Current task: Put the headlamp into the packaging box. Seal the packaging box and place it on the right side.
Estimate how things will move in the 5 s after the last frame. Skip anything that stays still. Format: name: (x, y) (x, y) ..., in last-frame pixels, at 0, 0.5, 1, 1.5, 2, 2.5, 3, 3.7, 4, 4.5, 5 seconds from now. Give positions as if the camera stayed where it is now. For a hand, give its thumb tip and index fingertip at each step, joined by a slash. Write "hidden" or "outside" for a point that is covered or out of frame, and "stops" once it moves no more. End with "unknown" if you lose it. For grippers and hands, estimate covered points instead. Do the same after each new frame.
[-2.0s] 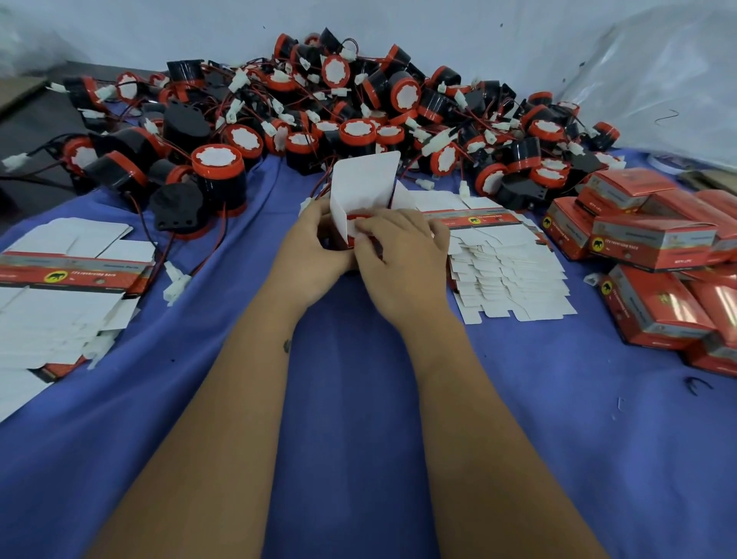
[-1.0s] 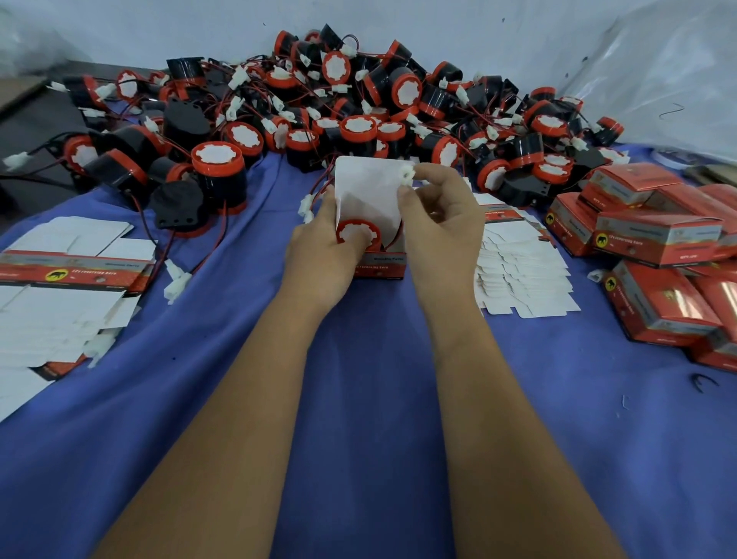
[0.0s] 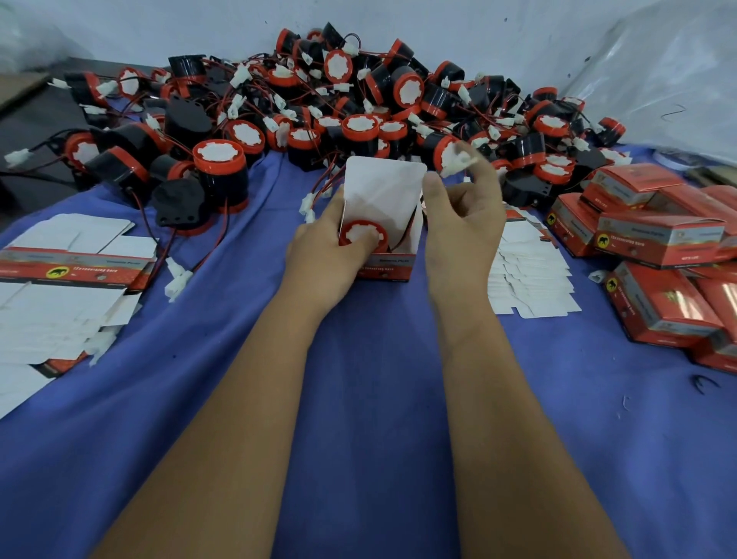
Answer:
red cardboard packaging box: (381, 231) (378, 218) (376, 226) (367, 222) (369, 212) (360, 229) (362, 236) (367, 234) (362, 234) (360, 237) (359, 230)
black and red headlamp: (363, 235) (349, 232) (361, 234) (354, 230) (350, 228) (346, 227) hidden hidden hidden hidden hidden
left hand: (376, 229)/(361, 188) (369, 233)/(362, 202) (374, 225)/(364, 191) (353, 223)/(315, 169) (364, 222)/(376, 216) (302, 197)/(300, 175) (328, 218)/(337, 198) (359, 240)/(358, 213) (356, 239)/(357, 204) (342, 216)/(349, 199) (351, 248)/(352, 224)
right hand: (431, 178)/(453, 146) (362, 213)/(355, 220) (391, 201)/(394, 171) (388, 236)/(384, 237) (389, 220)/(388, 213) (386, 217)/(385, 210) (387, 229)/(386, 193) (381, 247)/(368, 211) (372, 240)/(367, 209) (377, 222)/(375, 216) (383, 243)/(379, 222)

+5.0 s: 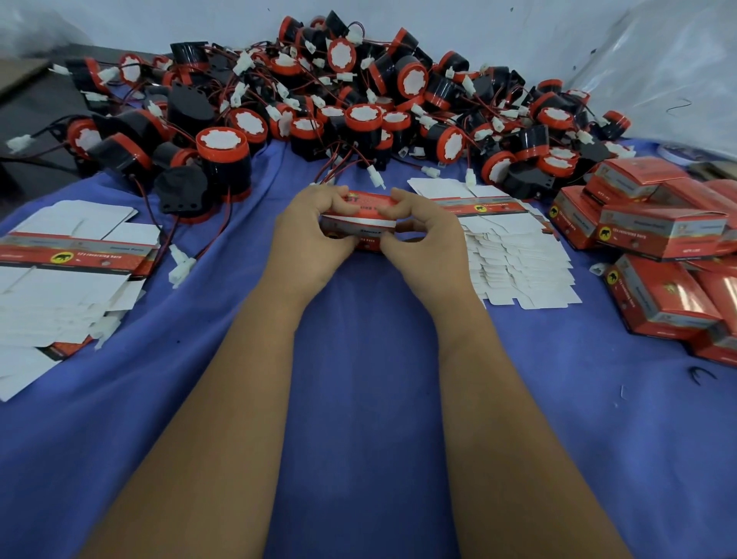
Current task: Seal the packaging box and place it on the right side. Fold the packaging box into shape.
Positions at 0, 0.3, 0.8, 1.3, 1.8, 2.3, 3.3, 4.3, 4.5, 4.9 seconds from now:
red cardboard packaging box: (362, 219) (361, 217) (383, 204) (630, 253) (693, 228) stops
red cardboard packaging box: hidden hidden hidden (481, 203) (481, 203) (452, 201) (359, 176) (357, 196) (360, 199) (360, 211)
left hand: (353, 237)/(355, 214) (353, 236)/(358, 217) (360, 222)/(376, 195) (561, 304)/(587, 267) (546, 309)/(548, 280) (409, 249)/(434, 236) (312, 207)/(337, 200) (334, 208)/(352, 244) (337, 216)/(340, 252) (336, 208)/(333, 202)
right hand: (385, 234)/(382, 212) (384, 237)/(381, 230) (383, 233)/(395, 208) (606, 256)/(645, 245) (616, 252)/(668, 268) (455, 221)/(465, 194) (376, 230)/(403, 181) (361, 214)/(363, 197) (373, 229)/(371, 197) (407, 209)/(391, 190)

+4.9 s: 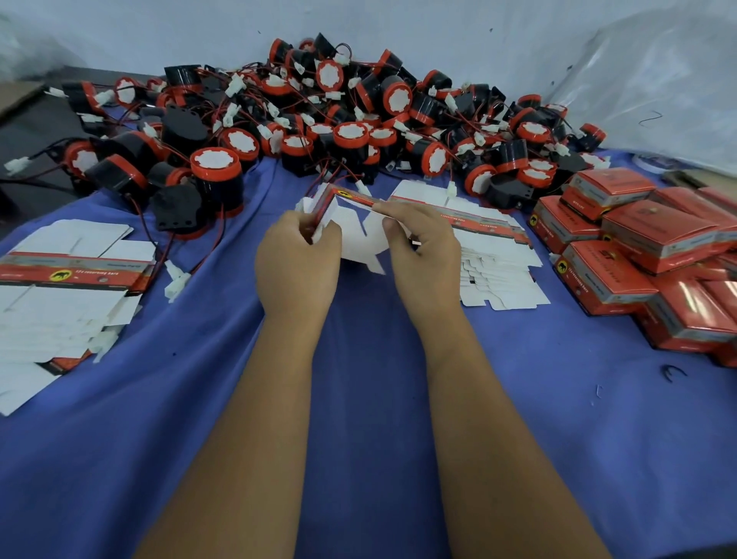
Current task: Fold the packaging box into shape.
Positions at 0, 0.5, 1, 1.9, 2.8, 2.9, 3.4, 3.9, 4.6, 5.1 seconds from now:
red cardboard packaging box: (348, 225) (347, 217) (354, 209) (381, 226) (370, 230) (368, 230) (371, 233) (372, 235) (374, 220) (363, 222)
left hand: (325, 222)/(322, 217) (311, 232)/(330, 191) (302, 185)/(318, 174) (350, 198)/(369, 176) (336, 203)/(347, 182) (336, 204)/(351, 183) (361, 219)/(368, 190) (348, 219)/(355, 190) (332, 237)/(348, 206) (269, 243)/(276, 237)
right hand: (393, 222)/(376, 205) (405, 249)/(389, 187) (341, 231)/(368, 185) (379, 204)/(388, 194) (386, 224)/(382, 188) (385, 231)/(385, 189) (387, 234)/(384, 211) (422, 204)/(393, 196) (380, 259)/(367, 225) (370, 243)/(371, 234)

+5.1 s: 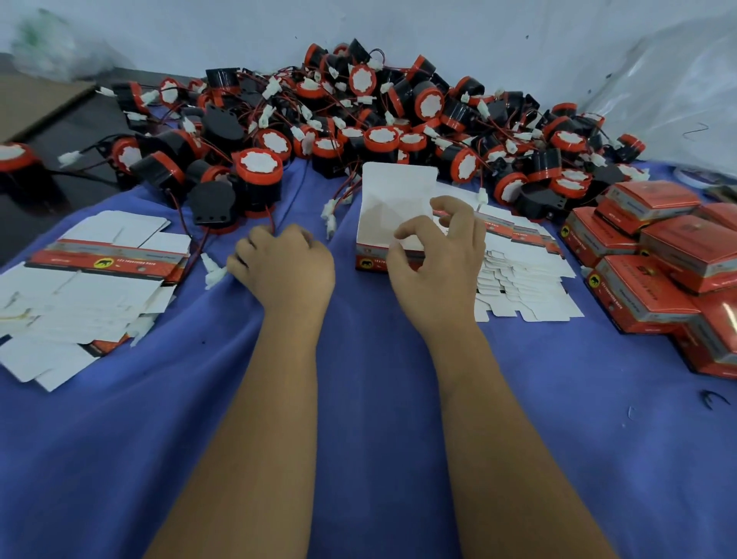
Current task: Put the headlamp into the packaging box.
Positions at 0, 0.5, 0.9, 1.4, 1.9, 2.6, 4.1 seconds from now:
red cardboard packaging box: (391, 225) (397, 215) (400, 215) (412, 226) stops
black and red headlamp: hidden (311, 212) (331, 200) (355, 186) (409, 191) (261, 164) (393, 215)
black and red headlamp: (259, 175) (276, 185) (280, 200) stops
left hand: (297, 242)/(304, 237) (295, 206)/(291, 218) (299, 206)/(314, 179) (315, 197)/(317, 176) (376, 195)/(392, 195) (281, 195)/(296, 194) (414, 232)/(384, 178)
right hand: (398, 247)/(398, 238) (380, 242)/(371, 234) (375, 233)/(362, 217) (372, 211)/(393, 172) (406, 198)/(429, 165) (344, 283)/(349, 294) (450, 201)/(445, 194)

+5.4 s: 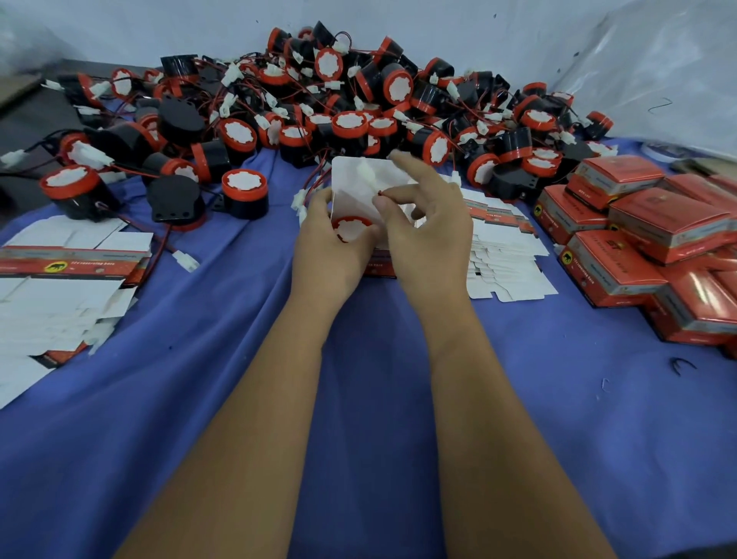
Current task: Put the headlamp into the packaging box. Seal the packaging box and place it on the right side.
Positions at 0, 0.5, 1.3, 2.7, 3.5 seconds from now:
red cardboard packaging box: (371, 219) (369, 222) (372, 227) (368, 241) (366, 233)
left hand: (376, 221)/(344, 187) (375, 223)/(343, 186) (358, 222)/(348, 191) (335, 231)/(359, 211) (360, 229)/(359, 198)
right hand: (381, 200)/(386, 158) (413, 225)/(398, 223) (415, 200)/(416, 165) (406, 230)/(386, 220) (375, 235)/(373, 210)

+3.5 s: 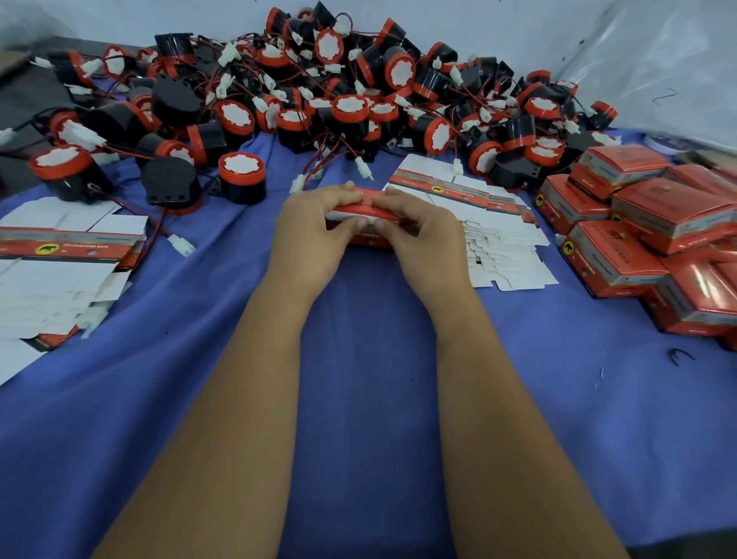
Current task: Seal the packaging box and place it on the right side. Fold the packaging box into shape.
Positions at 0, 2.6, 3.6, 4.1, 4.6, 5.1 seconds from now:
red cardboard packaging box: (366, 219) (541, 200) stops
red cardboard packaging box: (443, 190) (443, 190) (389, 193) (376, 187) (359, 197) (338, 188)
left hand: (360, 215)/(359, 184) (382, 240)/(399, 236) (334, 207)/(323, 178) (354, 200)/(348, 166) (313, 189)/(328, 156) (307, 190)/(317, 146)
right hand: (376, 221)/(374, 196) (528, 232)/(548, 232) (404, 217)/(409, 208) (419, 179)/(410, 167) (413, 194)/(408, 146) (350, 214)/(374, 159)

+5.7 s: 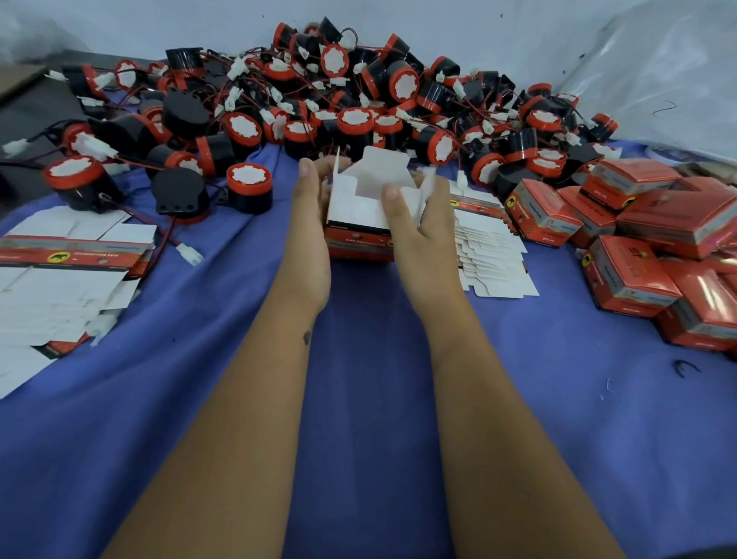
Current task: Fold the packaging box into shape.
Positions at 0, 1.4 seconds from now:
left hand: (313, 165)/(355, 167) (340, 174)/(369, 178)
right hand: (385, 186)/(395, 184) (387, 205)/(380, 182)

